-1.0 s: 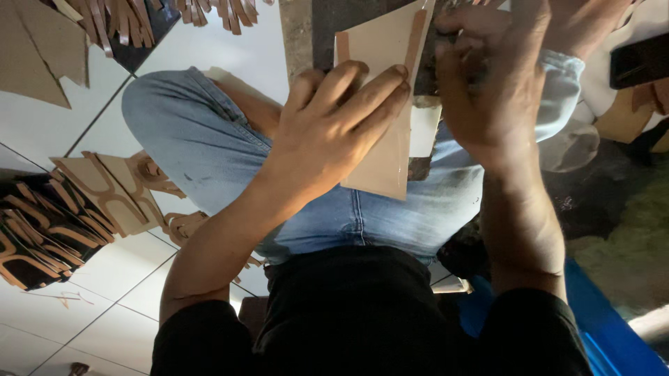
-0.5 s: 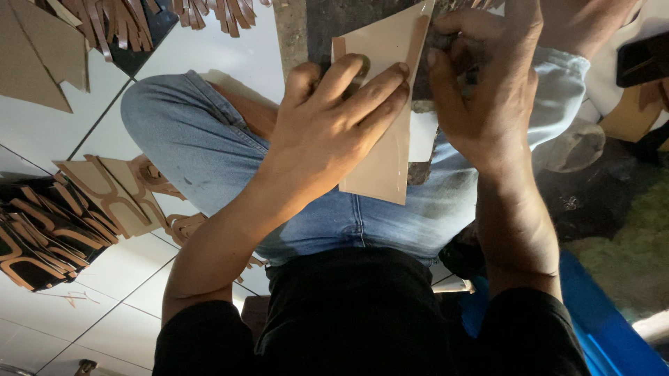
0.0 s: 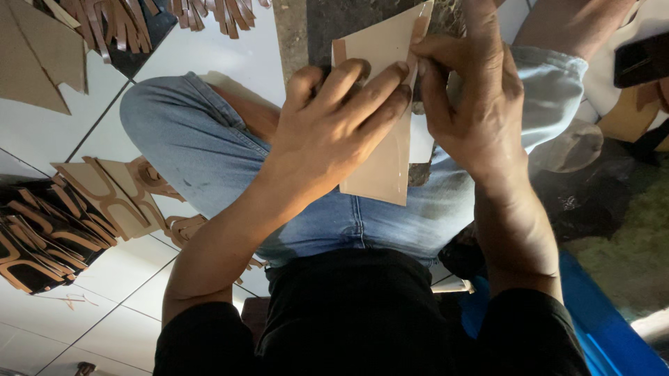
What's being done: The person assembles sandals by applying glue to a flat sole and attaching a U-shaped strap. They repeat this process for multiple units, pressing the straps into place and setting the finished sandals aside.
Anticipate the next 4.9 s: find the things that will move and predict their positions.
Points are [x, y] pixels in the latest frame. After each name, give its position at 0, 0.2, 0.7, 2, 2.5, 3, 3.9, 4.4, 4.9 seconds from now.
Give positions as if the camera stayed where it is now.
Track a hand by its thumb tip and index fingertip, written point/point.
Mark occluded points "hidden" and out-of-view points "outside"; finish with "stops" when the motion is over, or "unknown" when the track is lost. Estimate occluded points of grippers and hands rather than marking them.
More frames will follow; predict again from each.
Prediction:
left hand: [378, 112]/[390, 96] [380, 109]/[392, 93] [375, 114]/[385, 94] [249, 54]/[238, 32] unknown
right hand: [431, 57]/outside [432, 47]/outside [437, 60]/[493, 8] [521, 117]/[547, 100] [583, 125]/[637, 94] [572, 99]/[562, 97] [612, 112]/[634, 79] [606, 110]/[627, 77] [562, 133]/[598, 97]

